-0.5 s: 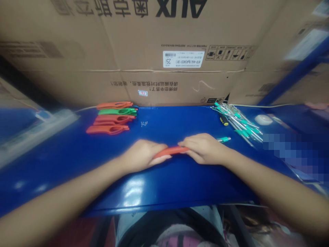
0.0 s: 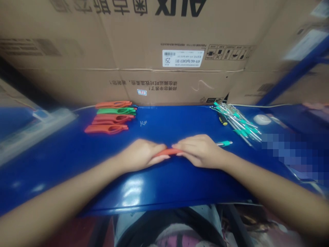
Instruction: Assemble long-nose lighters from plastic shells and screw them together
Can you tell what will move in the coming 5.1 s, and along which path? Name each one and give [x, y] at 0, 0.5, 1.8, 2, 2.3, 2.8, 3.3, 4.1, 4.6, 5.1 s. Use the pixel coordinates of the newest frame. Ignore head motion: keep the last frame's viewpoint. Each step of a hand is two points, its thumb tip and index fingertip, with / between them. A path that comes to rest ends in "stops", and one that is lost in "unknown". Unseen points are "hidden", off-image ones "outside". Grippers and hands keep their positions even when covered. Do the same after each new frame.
orange long-nose lighter with green trigger: [171, 152] [170, 142] [165, 140] [168, 142] [168, 142] [167, 146] [169, 142] [170, 109] stops
left hand: [167, 158]/[163, 154] [162, 149]/[159, 145] [163, 146]/[157, 148] [169, 149]/[160, 154] [168, 150]/[159, 153] [167, 145]/[156, 158] [165, 145]/[166, 145] [164, 111]/[166, 109] [157, 108]/[159, 106] [124, 108]/[119, 105]
right hand: [180, 153]/[173, 149] [184, 142]/[184, 142] [187, 136]/[186, 135] [186, 140]/[184, 140] [185, 144]/[182, 139] [183, 145]/[182, 146] [183, 142]/[183, 141] [189, 130]/[187, 130] [189, 132]/[187, 132] [188, 134]/[186, 134]

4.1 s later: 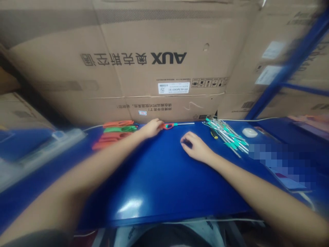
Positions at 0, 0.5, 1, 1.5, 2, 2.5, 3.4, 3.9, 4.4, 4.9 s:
orange lighter shell cover half: [119, 123] [119, 123] [121, 124] [118, 120] [143, 112] [165, 149] [166, 148] [170, 143] [166, 150] [165, 151]
orange lighter shell base half: [119, 125] [119, 125] [121, 125] [118, 122] [143, 114] [165, 151] [166, 154] [170, 152] [169, 167] [169, 164]
left hand: [162, 128]/[164, 125] [155, 126]/[157, 124] [127, 127]/[123, 124] [123, 121]/[121, 122] [148, 116]/[146, 117] [177, 156]/[174, 157] [163, 157]/[165, 146] [160, 156]/[164, 137] [161, 154]/[166, 147] [166, 160]/[171, 154]
right hand: [183, 144]/[182, 144] [184, 147]/[182, 146] [183, 148]/[181, 148] [183, 148]/[181, 148] [182, 147]/[180, 146] [178, 154]/[178, 154] [179, 148]/[183, 151] [183, 139]/[186, 142] [179, 157]/[185, 160] [179, 156]/[176, 157]

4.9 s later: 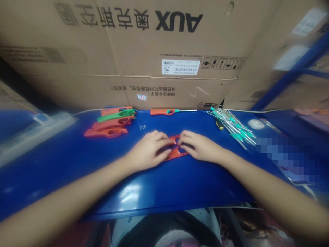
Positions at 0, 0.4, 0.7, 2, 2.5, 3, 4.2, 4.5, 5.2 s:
orange lighter shell cover half: [169, 141] [170, 140] [170, 138] [168, 137] [163, 136] [159, 138] stops
orange lighter shell base half: [171, 154] [171, 150] [170, 150] [170, 147] [165, 147] [160, 149] stops
metal nozzle tube with green collar and wires: hidden hidden hidden hidden hidden [219, 127] [196, 145] stops
left hand: [169, 149]/[174, 143] [165, 148]/[174, 145] [165, 147]/[172, 142] [160, 146]/[165, 147] [155, 145]/[157, 148] [148, 145]/[153, 149] [159, 144]/[163, 139] [161, 145]/[159, 139] [160, 142]/[161, 138]
right hand: [182, 146]/[178, 147] [183, 145]/[179, 145] [182, 144]/[180, 144] [228, 127]/[228, 123] [228, 124]/[230, 121] [205, 118]/[205, 121] [181, 146]/[183, 141] [181, 144]/[183, 142] [181, 144]/[179, 139]

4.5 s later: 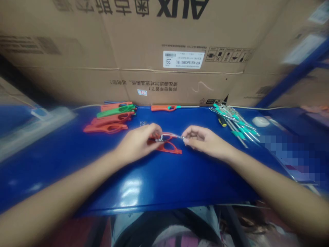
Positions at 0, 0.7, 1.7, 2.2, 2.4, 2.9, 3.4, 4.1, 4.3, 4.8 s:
orange lighter shell base half: [162, 147] [162, 147] [163, 147] [162, 148] [162, 148] [162, 149] [162, 150] [165, 153] stops
metal nozzle tube with green collar and wires: [198, 143] [198, 143] [198, 150] [196, 150] [196, 150] [197, 149] [197, 149] [200, 151] stops
left hand: [161, 142]/[160, 135] [161, 139]/[162, 135] [160, 146]/[162, 146] [160, 146]/[161, 147] [160, 147]/[162, 147] [162, 150]/[163, 151] [162, 151]/[163, 152] [164, 155]/[167, 153] [165, 156]/[167, 152] [165, 158]/[169, 152]
right hand: [182, 141]/[184, 139] [182, 141]/[180, 136] [185, 151]/[179, 152] [185, 151]/[178, 154] [183, 151]/[179, 154] [186, 149]/[181, 152] [185, 149]/[183, 152] [189, 151]/[188, 153] [189, 151]/[189, 154] [189, 151]/[192, 151]

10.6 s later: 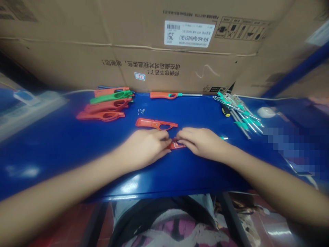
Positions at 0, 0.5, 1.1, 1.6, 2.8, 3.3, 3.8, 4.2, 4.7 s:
orange lighter shell base half: [168, 145] [168, 144] [168, 143] [168, 143] [171, 138] stops
left hand: [169, 150]/[168, 146] [169, 147]/[172, 141] [168, 145]/[174, 141] [168, 145]/[174, 145] stops
right hand: [181, 141]/[179, 142] [181, 141]/[183, 144] [183, 139]/[185, 144] [188, 142]/[186, 145] [213, 111]/[213, 104] [239, 107]/[237, 106] [222, 104]/[222, 102] [216, 107]/[215, 102] [219, 98]/[218, 97]

